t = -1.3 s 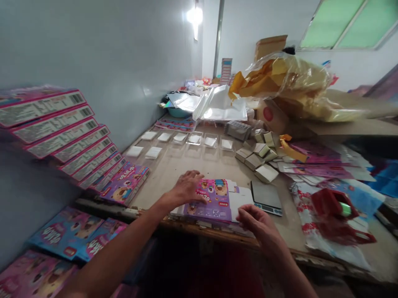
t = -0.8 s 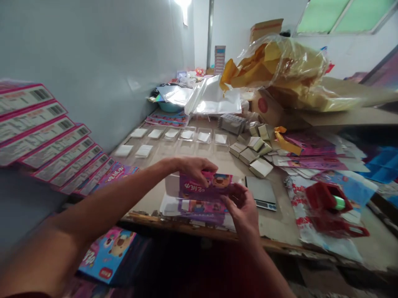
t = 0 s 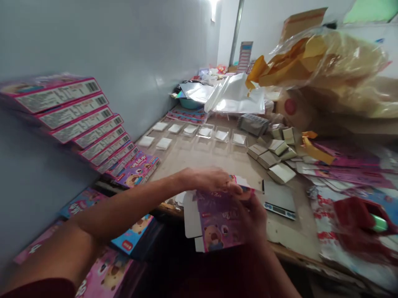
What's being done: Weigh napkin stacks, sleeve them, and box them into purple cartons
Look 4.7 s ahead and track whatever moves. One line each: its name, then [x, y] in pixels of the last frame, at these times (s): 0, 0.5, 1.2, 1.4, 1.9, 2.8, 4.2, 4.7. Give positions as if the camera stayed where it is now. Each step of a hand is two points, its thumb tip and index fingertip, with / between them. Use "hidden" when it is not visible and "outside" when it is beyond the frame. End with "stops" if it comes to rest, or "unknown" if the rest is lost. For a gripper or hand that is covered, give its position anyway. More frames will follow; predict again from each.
purple printed carton: [218, 199] [221, 195] outside outside outside outside outside [264, 288]
purple printed carton: [219, 232] [219, 208] stops
left hand: [243, 189]/[231, 196] [237, 192]/[229, 181] [212, 241]/[214, 234] [224, 239]/[224, 236] [250, 270]/[245, 268] [253, 251]/[245, 230] [342, 258]/[323, 274] [294, 293]/[296, 252]
right hand: [234, 195]/[236, 191] [224, 208]/[230, 195] [255, 238]/[238, 235] [267, 248]/[256, 238] [267, 284]/[258, 271] outside [352, 297]/outside [288, 247]/[289, 236]

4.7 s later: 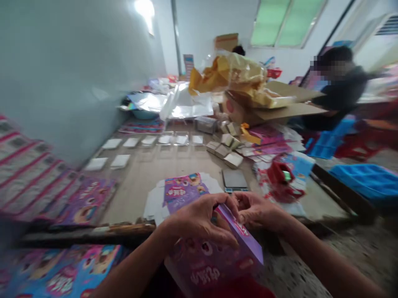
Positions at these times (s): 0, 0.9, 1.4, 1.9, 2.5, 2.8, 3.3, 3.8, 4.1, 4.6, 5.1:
purple printed carton: [215, 252] [134, 198] [80, 222] [115, 202] [176, 173] [180, 179] [175, 193] [170, 188] [165, 190] [168, 192] [201, 217]
white napkin stack in clear sleeve: [120, 161] [120, 161] [121, 163] [156, 167] [190, 168] hidden hidden hidden hidden hidden hidden
left hand: [231, 244]/[233, 215] [150, 194]/[143, 169] [84, 214]/[64, 186] [124, 206]/[113, 168] [174, 193]/[179, 153] [180, 173]/[180, 171] [169, 189]/[155, 178] [159, 189]/[153, 178] [161, 191]/[161, 180] [163, 200]/[164, 186] [193, 203]/[192, 194]
right hand: [233, 214]/[237, 207] [145, 160]/[146, 160] [130, 166]/[132, 163] [180, 162]/[170, 160] [193, 162]/[190, 159] [192, 163]/[194, 151] [185, 184]/[183, 169] [186, 183]/[176, 170] [172, 186]/[161, 178] [179, 191]/[169, 186] [303, 174]/[301, 168]

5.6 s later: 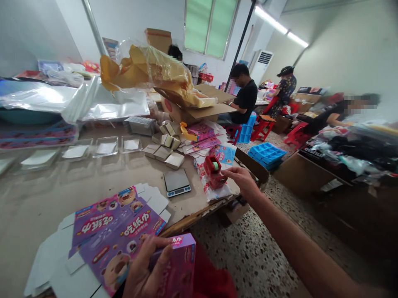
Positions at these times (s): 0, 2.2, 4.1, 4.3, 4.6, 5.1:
purple printed carton: [171, 269] outside outside stops
purple printed carton: [124, 247] [125, 246] [104, 151] [117, 179] [112, 229] [114, 223]
right hand: [222, 172]/[224, 177] [113, 286]/[115, 275] [112, 164]/[117, 158] [120, 187]/[124, 181] [118, 215]/[116, 213] [111, 226]/[119, 223]

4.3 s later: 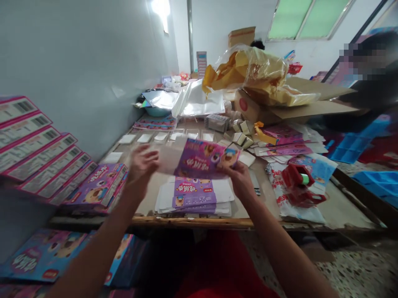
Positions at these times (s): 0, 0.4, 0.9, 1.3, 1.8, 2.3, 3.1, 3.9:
purple printed carton: [206, 159] [196, 192] [195, 189] [210, 191] [214, 259] [203, 262] [212, 237] [249, 230]
right hand: [217, 165]/[216, 161] [205, 185]/[202, 183] [198, 191]/[201, 191] [220, 181]/[245, 160] [226, 209]/[216, 211] [209, 229]/[204, 223] [337, 184]/[332, 181] [318, 201]/[319, 212]

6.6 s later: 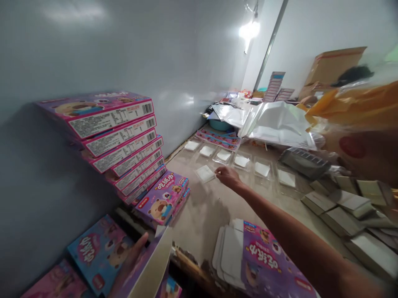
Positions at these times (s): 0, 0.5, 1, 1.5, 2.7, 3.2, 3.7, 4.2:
purple printed carton: hidden [212, 294] outside outside outside outside hidden hidden
white napkin stack in clear sleeve: [205, 174] [292, 267] outside hidden hidden hidden hidden hidden
right hand: [218, 175]/[216, 175] [343, 273]/[317, 260] outside outside outside outside unknown

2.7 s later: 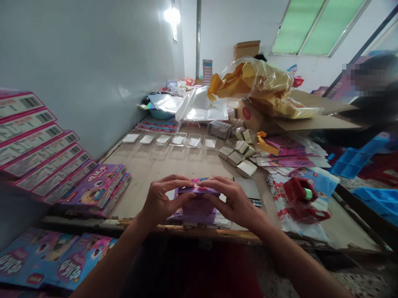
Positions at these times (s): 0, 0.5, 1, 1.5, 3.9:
purple printed carton: [197, 199] [195, 195] [228, 254] [237, 268] [82, 187]
left hand: [193, 196]/[195, 185] [190, 198]/[192, 187] [227, 229]/[220, 229] [249, 249]/[245, 258] [168, 190]/[167, 175]
right hand: [206, 196]/[196, 185] [205, 198]/[195, 190] [332, 205]/[327, 214] [331, 206]/[326, 214] [216, 212]/[219, 212]

